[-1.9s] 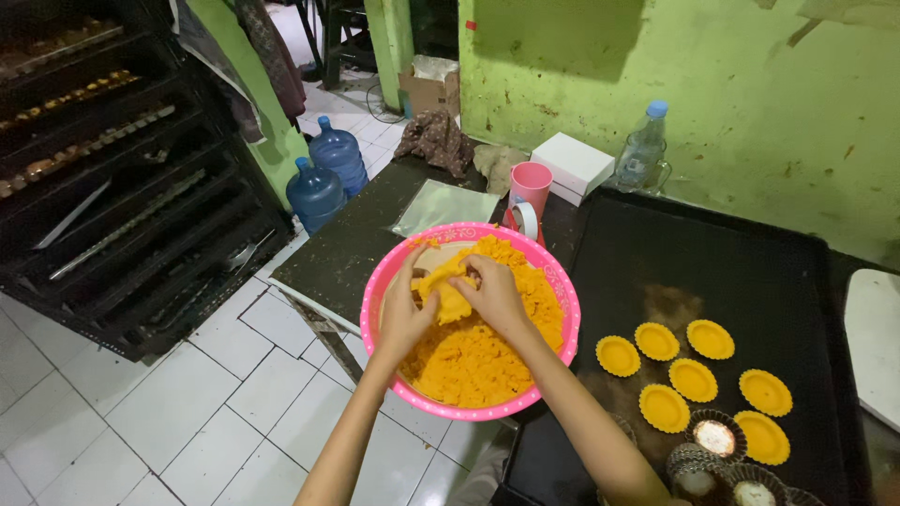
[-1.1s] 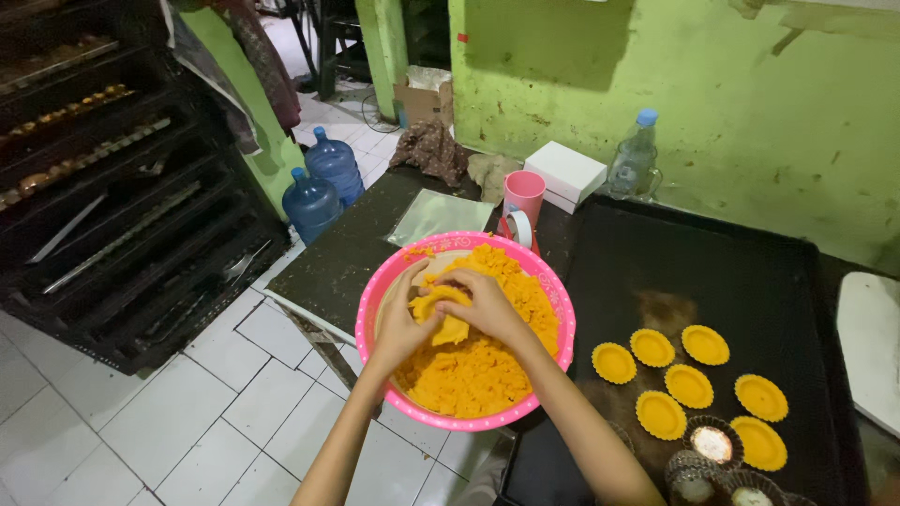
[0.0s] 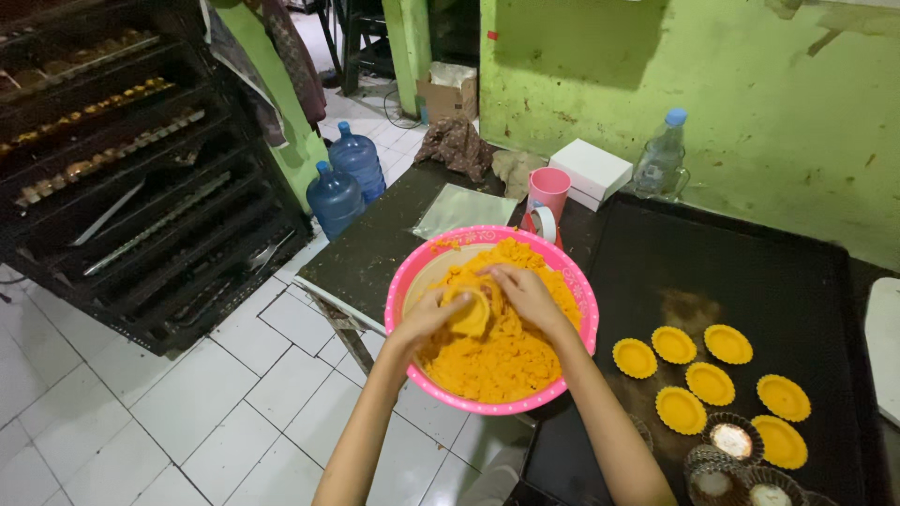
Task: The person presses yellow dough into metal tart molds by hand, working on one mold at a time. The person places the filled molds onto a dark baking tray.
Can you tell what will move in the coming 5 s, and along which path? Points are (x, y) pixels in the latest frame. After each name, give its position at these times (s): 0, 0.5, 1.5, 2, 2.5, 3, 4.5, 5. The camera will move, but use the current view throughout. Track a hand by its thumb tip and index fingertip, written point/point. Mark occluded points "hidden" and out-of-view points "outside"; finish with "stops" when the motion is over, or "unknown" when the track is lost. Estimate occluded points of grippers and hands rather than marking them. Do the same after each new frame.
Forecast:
fluted metal tart mold with yellow dough: (468, 309) (453, 302) (460, 317) (469, 297) (475, 238) (475, 250) (481, 247) (488, 254)
left hand: (473, 291)/(471, 291) (447, 265)/(447, 267) (456, 281)/(468, 278) (455, 266)/(460, 278) (475, 212)/(469, 218) (477, 223)/(482, 234) (468, 215)/(483, 228) (480, 224)/(491, 233)
right hand: (490, 268)/(478, 270) (458, 306)/(461, 274) (471, 300)/(472, 295) (461, 309)/(468, 273) (495, 210)/(485, 218) (489, 229)/(484, 233) (481, 245)/(488, 232) (485, 243)/(489, 235)

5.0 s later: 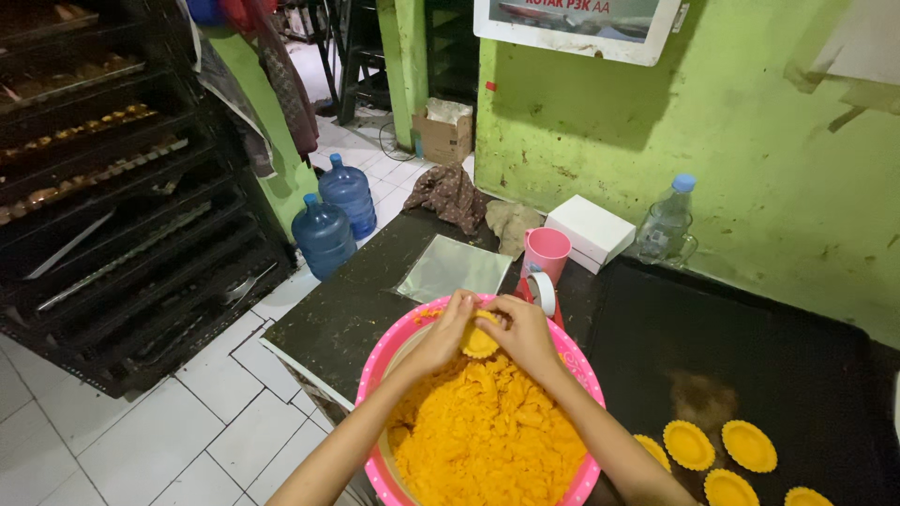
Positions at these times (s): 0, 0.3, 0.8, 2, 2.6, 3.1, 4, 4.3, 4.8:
left hand: (471, 298)/(483, 307) (476, 317)/(471, 301) (487, 323)/(484, 304) (479, 309)/(487, 305) (476, 319)/(479, 306) stops
right hand: (477, 322)/(481, 312) (487, 310)/(488, 294) (488, 314)/(495, 306) (481, 314)/(484, 301) (492, 312)/(498, 309) (488, 318)/(490, 305) (486, 326)/(491, 313) (487, 321)/(487, 306) (484, 320)/(487, 318)

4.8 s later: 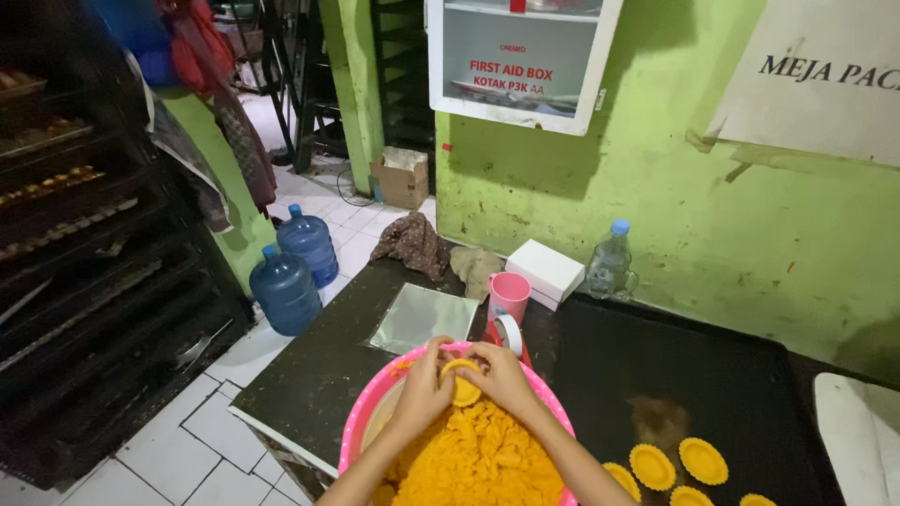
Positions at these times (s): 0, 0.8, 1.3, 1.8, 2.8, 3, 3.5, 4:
fluted metal tart mold with yellow dough: (461, 381) (464, 384) (464, 382) (458, 384) (450, 403) (450, 407) (432, 365) (441, 373)
left hand: (452, 371)/(454, 344) (457, 372)/(457, 342) (454, 375)/(457, 339) (465, 377)/(467, 356) (459, 400)/(468, 391) (462, 403)/(469, 398) (418, 339)/(421, 342) (438, 346)/(449, 359)
right hand: (458, 367)/(460, 365) (458, 369)/(461, 367) (459, 365)/(462, 366) (456, 366)/(456, 359) (455, 391)/(449, 378) (455, 382)/(452, 385) (463, 369)/(457, 360) (449, 380)/(451, 357)

